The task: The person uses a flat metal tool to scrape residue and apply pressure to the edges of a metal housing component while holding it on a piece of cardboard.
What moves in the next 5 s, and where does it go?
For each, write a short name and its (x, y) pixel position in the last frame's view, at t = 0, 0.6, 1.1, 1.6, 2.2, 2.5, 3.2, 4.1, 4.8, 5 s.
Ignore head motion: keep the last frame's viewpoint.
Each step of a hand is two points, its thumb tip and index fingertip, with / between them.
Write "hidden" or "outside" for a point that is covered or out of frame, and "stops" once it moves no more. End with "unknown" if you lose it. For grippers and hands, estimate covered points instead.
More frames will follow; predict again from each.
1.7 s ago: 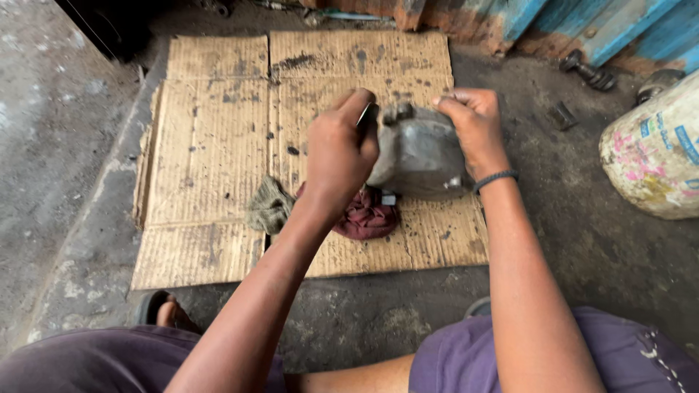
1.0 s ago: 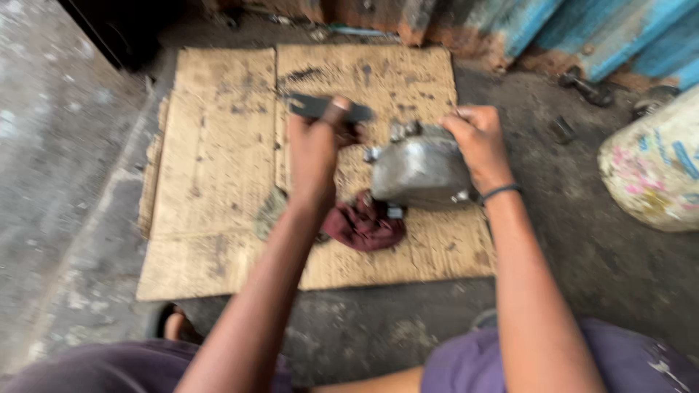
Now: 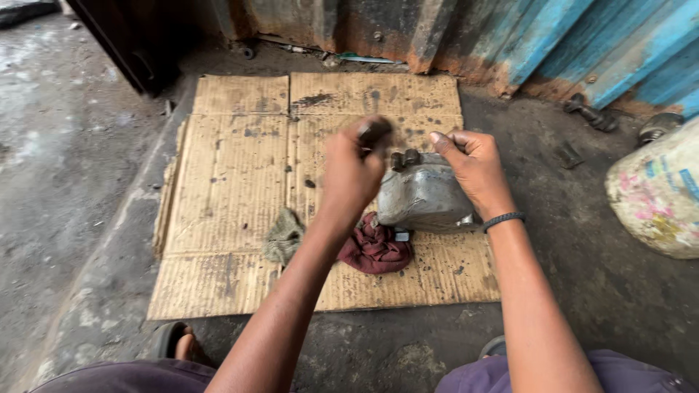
flat metal scraper blade: (374, 133) (360, 131) (390, 140) (395, 136) (368, 108) (394, 133) (393, 122) (394, 132) (390, 139) (377, 122)
grey metal housing: (426, 194) (431, 199) (430, 194) (426, 198) (423, 200) (428, 204) (419, 210) (424, 210) (423, 207) (420, 201)
left hand: (384, 139)/(394, 137) (380, 135)/(385, 135) (404, 151)/(404, 147) (412, 151)/(409, 152) (397, 128)/(395, 131) (412, 142)/(404, 137) (403, 147)/(399, 148) (413, 145)/(400, 146) (415, 145)/(411, 133) (405, 142)/(401, 145)
right hand: (435, 137)/(436, 156) (434, 142)/(462, 165) (430, 140)/(448, 165) (422, 136)/(433, 158) (415, 145)/(432, 164) (415, 144)/(429, 161) (412, 149)/(433, 168) (418, 149)/(441, 164) (417, 145)/(434, 166) (419, 148)/(436, 168)

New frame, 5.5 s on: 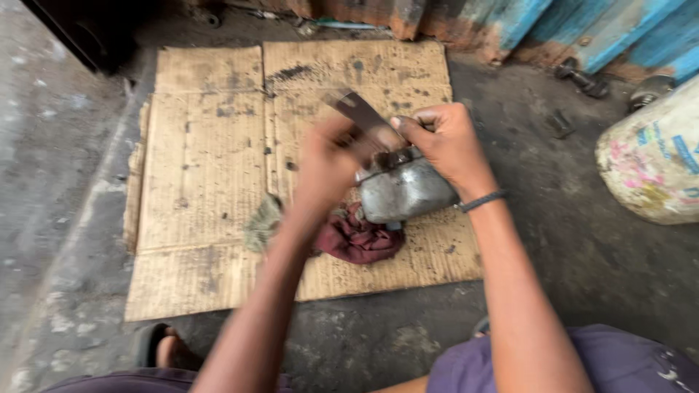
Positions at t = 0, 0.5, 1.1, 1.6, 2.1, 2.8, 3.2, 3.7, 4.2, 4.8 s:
flat metal scraper blade: (366, 118) (365, 121) (353, 108) (361, 168) (369, 176) (348, 176) (366, 186) (316, 152) (304, 141) (340, 140)
grey metal housing: (407, 187) (406, 189) (405, 186) (418, 180) (417, 178) (406, 183) (415, 181) (398, 182) (404, 178) (395, 175)
left hand: (391, 137)/(391, 129) (393, 141)/(390, 129) (378, 133)/(372, 122) (379, 160)/(383, 144) (381, 169)/(384, 146) (362, 162)/(369, 143) (385, 172)/(386, 169) (329, 155)/(333, 146) (315, 138)/(314, 128) (355, 141)/(357, 135)
right hand: (401, 120)/(413, 144) (400, 120)/(419, 141) (395, 125)/(420, 145) (393, 123)/(420, 144) (394, 120)/(415, 143) (401, 124)/(427, 139) (396, 121)/(420, 140) (399, 117)/(425, 139) (408, 100)/(414, 123) (396, 103)/(418, 134)

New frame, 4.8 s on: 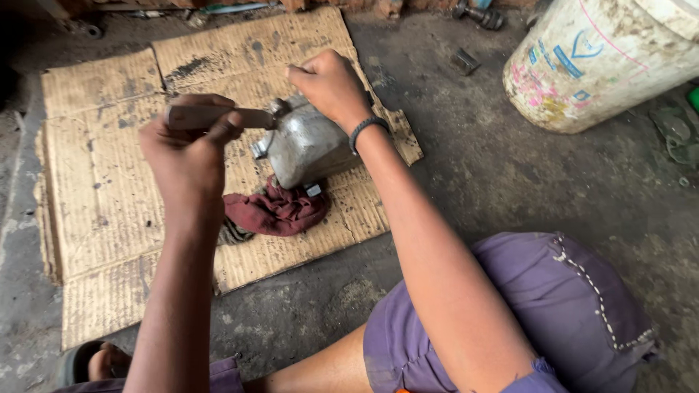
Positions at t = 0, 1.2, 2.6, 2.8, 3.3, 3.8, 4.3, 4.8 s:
flat metal scraper blade: (218, 117) (245, 116) (230, 139) (234, 138) (254, 125) (233, 106) (230, 106) (242, 104)
left hand: (235, 115)/(233, 108) (265, 112)/(263, 110) (236, 120)/(239, 125) (265, 122)/(268, 132) (261, 107)/(263, 97) (250, 91)/(249, 89) (243, 94)/(244, 87) (259, 99)/(263, 96)
right hand: (288, 73)/(318, 98) (290, 73)/(322, 95) (294, 77)/(318, 99) (293, 65)/(316, 73) (301, 71)/(323, 89) (297, 70)/(309, 89) stops

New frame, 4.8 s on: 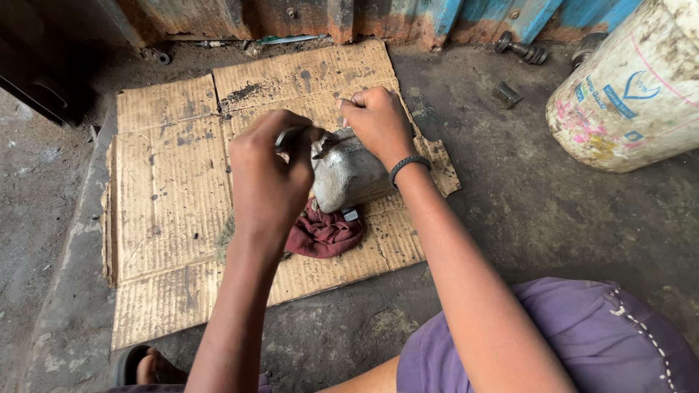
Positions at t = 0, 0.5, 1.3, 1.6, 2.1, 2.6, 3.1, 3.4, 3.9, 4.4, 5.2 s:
flat metal scraper blade: (293, 139) (285, 136) (311, 87) (304, 84) (289, 86) (288, 85) (290, 85) (288, 81) (292, 88) (297, 86) (309, 78)
left hand: (308, 135)/(312, 133) (301, 133)/(302, 127) (324, 113)/(313, 117) (319, 118)/(311, 124) (313, 115)/(308, 124) (309, 112)/(307, 119) (312, 118)/(313, 122) (308, 113)/(305, 120) (312, 120)/(307, 129) (308, 116)/(294, 128) (315, 116)/(302, 121)

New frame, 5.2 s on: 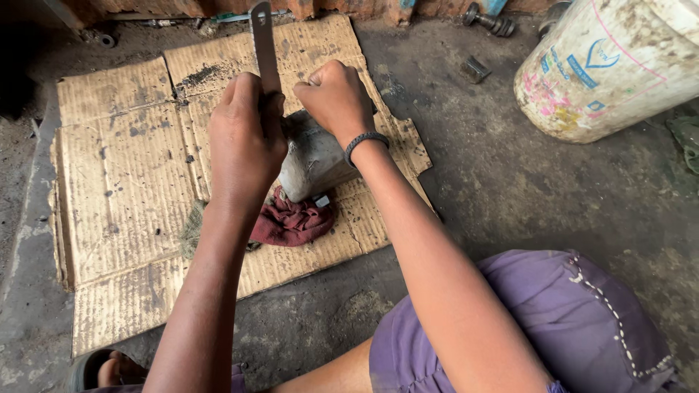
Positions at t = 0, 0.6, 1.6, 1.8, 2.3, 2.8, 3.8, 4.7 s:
flat metal scraper blade: (265, 55) (276, 67) (282, 59) (300, 69) (294, 64) (292, 72) (287, 82) (284, 91)
left hand: (276, 96)/(262, 103) (277, 104)/(268, 104) (282, 103)/(284, 106) (291, 106)/(285, 104) (285, 103)/(279, 103) (285, 105)/(283, 102) (275, 110)/(271, 108) (288, 115)/(283, 106)
right hand: (302, 87)/(323, 108) (302, 86)/(323, 107) (299, 88)/(322, 108) (292, 86)/(315, 106) (285, 88)/(323, 111) (294, 87)/(324, 106) (300, 85)/(325, 106) (319, 81)/(316, 71)

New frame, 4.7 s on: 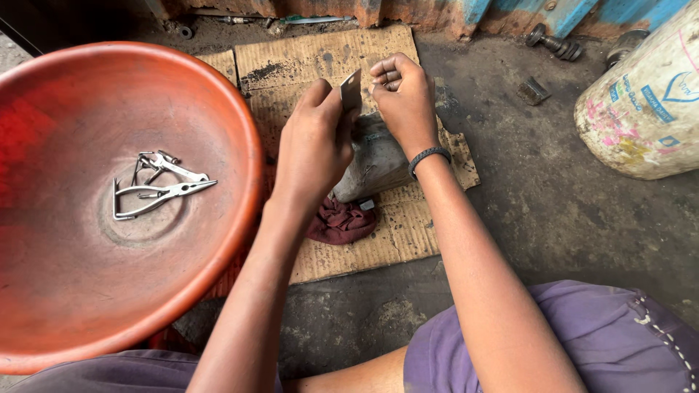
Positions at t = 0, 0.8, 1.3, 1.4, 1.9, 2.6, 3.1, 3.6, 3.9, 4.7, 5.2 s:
flat metal scraper blade: (352, 94) (340, 82) (337, 91) (334, 89) (315, 78) (320, 77) (345, 98) (349, 96) (346, 97) (337, 92) (307, 105)
left hand: (353, 117)/(349, 109) (350, 112)/(348, 102) (353, 116)/(353, 109) (350, 115)/(348, 110) (341, 102)/(338, 102) (335, 105)/(335, 106) (346, 117)/(345, 113) (345, 114)/(341, 112) (343, 119)/(344, 116) (345, 115)/(349, 107) (323, 126)/(327, 117)
right hand: (379, 86)/(378, 76) (376, 79)/(375, 77) (376, 82)/(374, 85) (374, 82)/(372, 85) (374, 79)/(374, 87) (375, 83)/(374, 91) stops

